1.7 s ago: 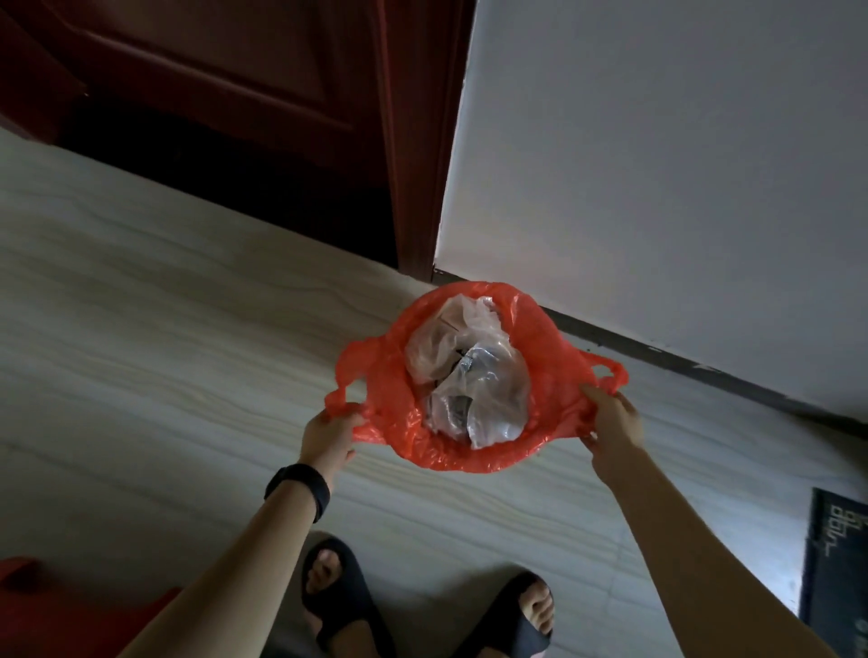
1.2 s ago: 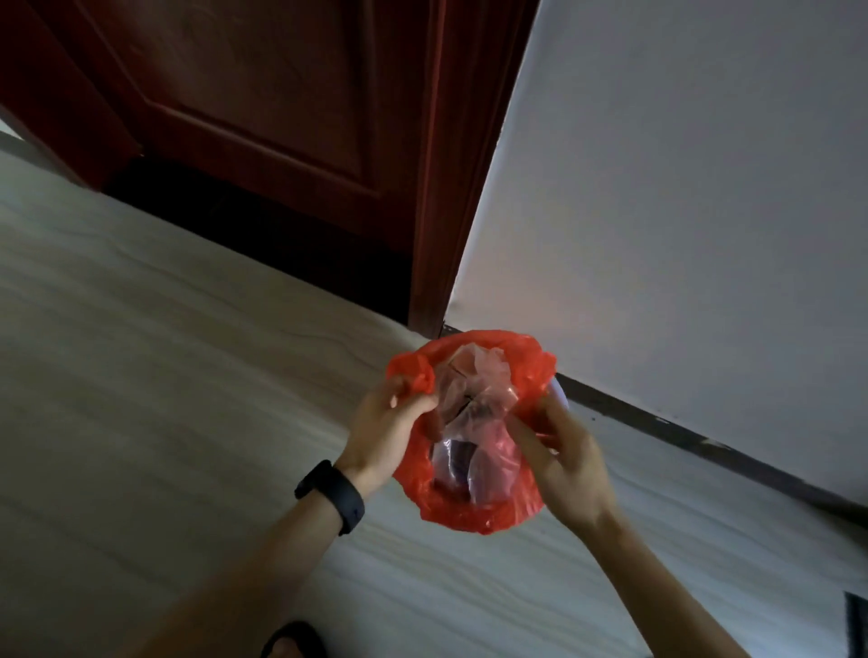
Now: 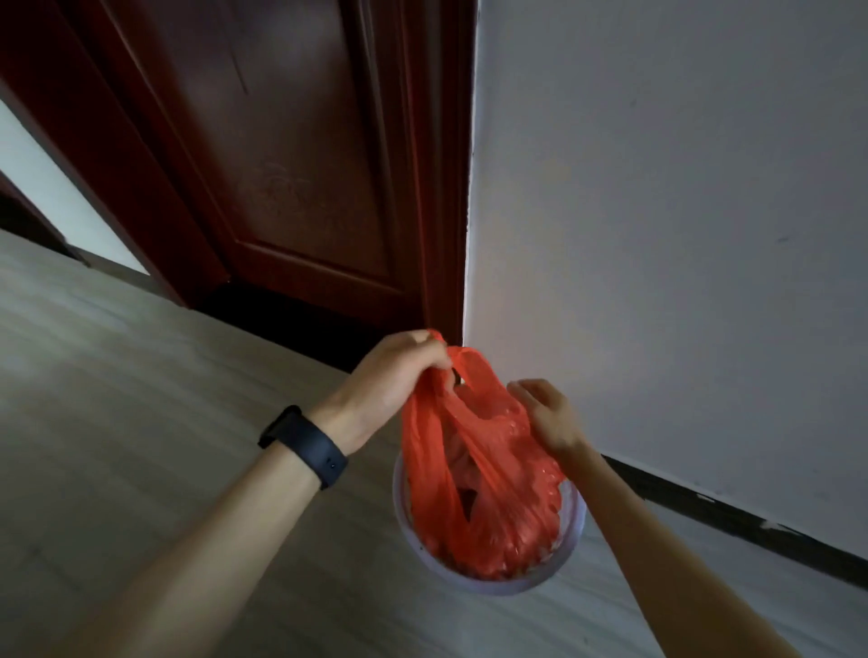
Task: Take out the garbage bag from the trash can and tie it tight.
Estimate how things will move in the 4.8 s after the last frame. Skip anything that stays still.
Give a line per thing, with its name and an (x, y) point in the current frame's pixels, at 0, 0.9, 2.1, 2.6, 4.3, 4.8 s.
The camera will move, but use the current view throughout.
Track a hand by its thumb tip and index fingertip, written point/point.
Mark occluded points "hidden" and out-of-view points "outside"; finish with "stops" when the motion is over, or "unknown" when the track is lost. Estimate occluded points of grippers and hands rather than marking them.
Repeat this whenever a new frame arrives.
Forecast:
red plastic garbage bag: (481, 475) (498, 471) (358, 384) (260, 479) (219, 553) (247, 567)
left hand: (452, 362)/(451, 385) (455, 389)/(464, 382) (238, 235)/(238, 233) (161, 364)/(173, 372) (101, 465)/(99, 485) (221, 585)/(173, 567)
right hand: (509, 388)/(508, 394) (554, 468)/(561, 447) (557, 440)/(568, 455) (394, 448)/(407, 415) (313, 417)/(282, 424) (248, 642)/(315, 509)

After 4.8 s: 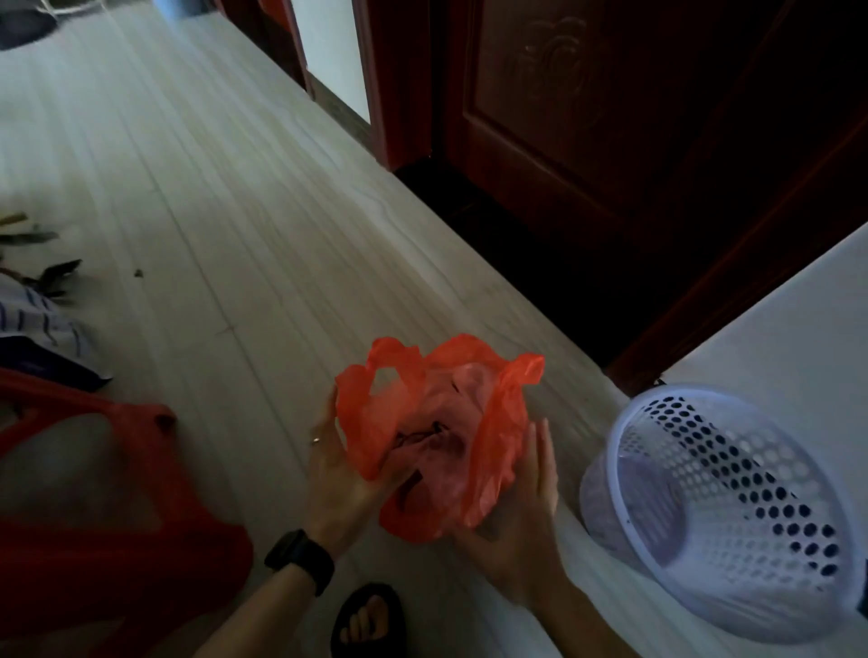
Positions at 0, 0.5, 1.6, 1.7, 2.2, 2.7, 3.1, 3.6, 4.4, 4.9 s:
red plastic garbage bag: (441, 441) (444, 435) (464, 435) (463, 441) (456, 430) (456, 430) (457, 439) stops
left hand: (419, 446)/(371, 404) (401, 326)/(426, 351) (404, 363)/(421, 381) (413, 359)/(428, 375) (452, 385)/(446, 378) (414, 370)/(422, 372) (420, 364)/(421, 360) (429, 365)/(439, 366) (451, 374)/(461, 376) (460, 402)/(471, 396)
right hand: (432, 510)/(514, 421) (486, 364)/(486, 362) (497, 398)/(506, 385) (491, 389)/(496, 378) (493, 354)/(499, 360) (490, 363)/(490, 371) (498, 375)/(499, 377) (497, 377)/(508, 382) (490, 351)/(466, 376) (476, 353)/(467, 376)

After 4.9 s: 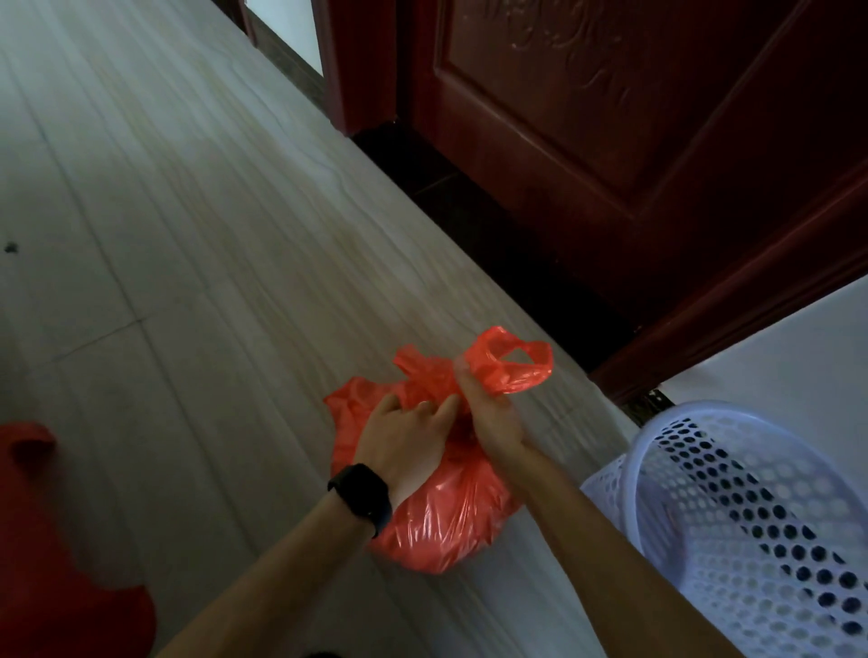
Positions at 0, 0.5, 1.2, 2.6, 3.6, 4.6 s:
red plastic garbage bag: (434, 478) (427, 486) (425, 491) (432, 491) (418, 498) (436, 516)
left hand: (430, 426)/(444, 416) (445, 414)/(441, 423) (426, 414)/(419, 426) (331, 376)/(334, 358) (374, 452)/(362, 447) (388, 439)/(414, 470)
right hand: (452, 364)/(439, 390) (446, 381)/(438, 408) (439, 421)/(434, 402) (543, 454)/(558, 471) (449, 543)/(471, 495) (489, 456)/(468, 492)

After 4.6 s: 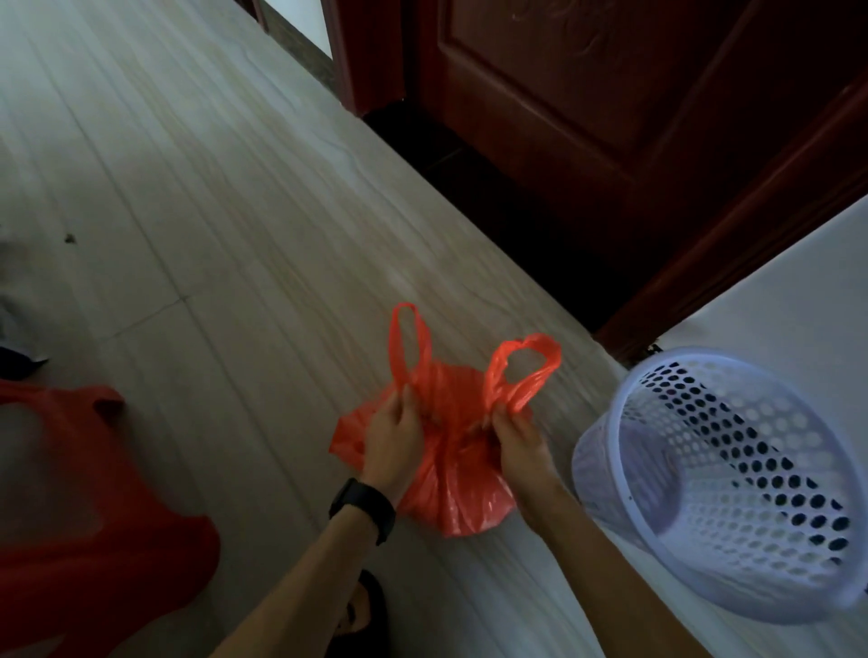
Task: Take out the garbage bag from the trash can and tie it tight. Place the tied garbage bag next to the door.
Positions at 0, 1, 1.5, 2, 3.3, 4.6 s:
left hand: (403, 386)/(426, 412) (463, 392)/(445, 406) (473, 415)/(468, 417) (454, 405)/(461, 405) (442, 394)/(450, 366) outside
right hand: (490, 397)/(472, 428) (478, 401)/(472, 406) (486, 374)/(476, 406) (464, 409)/(463, 400) (514, 378)/(516, 398) unknown

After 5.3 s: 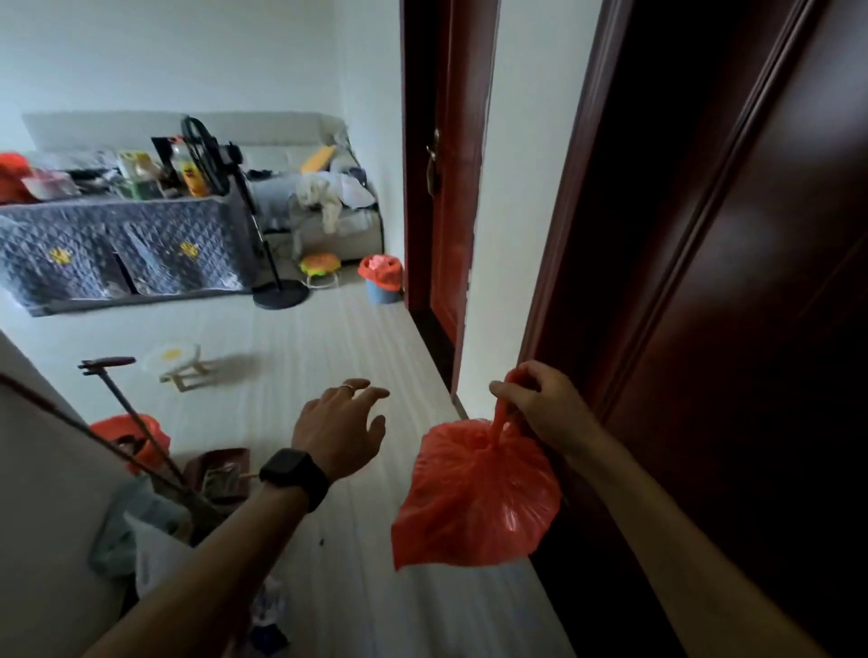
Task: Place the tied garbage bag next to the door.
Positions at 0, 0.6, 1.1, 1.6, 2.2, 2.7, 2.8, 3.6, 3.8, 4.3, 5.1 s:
red plastic garbage bag: (476, 494) (391, 356) (322, 280) (272, 235) (188, 204) (105, 197) (87, 197) outside outside outside outside
left hand: (385, 416)/(388, 387) (270, 283)/(264, 270) (225, 231)/(221, 224) (187, 197)/(183, 194) (97, 175)/(90, 174) (14, 168)/(4, 166) outside outside outside outside outside
right hand: (490, 384)/(500, 394) (372, 259)/(374, 262) (306, 205)/(309, 211) (242, 169)/(249, 184) (156, 151)/(161, 155) (61, 144)/(67, 149) (42, 145)/(48, 149) outside outside outside outside

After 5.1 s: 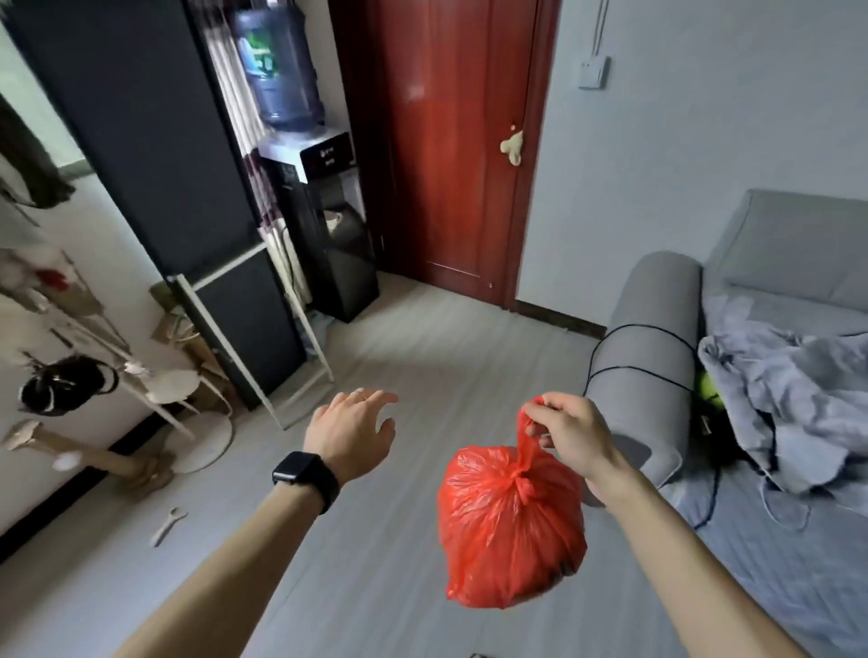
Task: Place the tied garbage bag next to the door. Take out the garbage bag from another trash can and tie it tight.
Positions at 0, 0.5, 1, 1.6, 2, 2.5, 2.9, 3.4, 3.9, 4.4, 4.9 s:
red plastic garbage bag: (511, 522) (528, 332) (560, 274) (577, 271) (577, 303) (571, 307) (569, 310) (569, 310) hidden hidden hidden
left hand: (392, 416)/(398, 393) (463, 248)/(469, 242) (522, 197)/(527, 196) (554, 210)/(563, 199) (557, 232)/(574, 216) (551, 240)/(567, 224) (553, 209)/(561, 200) (495, 149)/(493, 147) (396, 187)/(378, 182) (313, 358)/(279, 378) outside
right hand: (524, 404)/(525, 427) (553, 252)/(549, 254) (578, 208)/(576, 205) (589, 233)/(589, 238) (589, 269)/(585, 271) (580, 280)/(580, 279) (576, 201)/(574, 206) (535, 127)/(531, 131) (422, 149)/(417, 154) (296, 284)/(286, 293) (59, 587)/(44, 615)

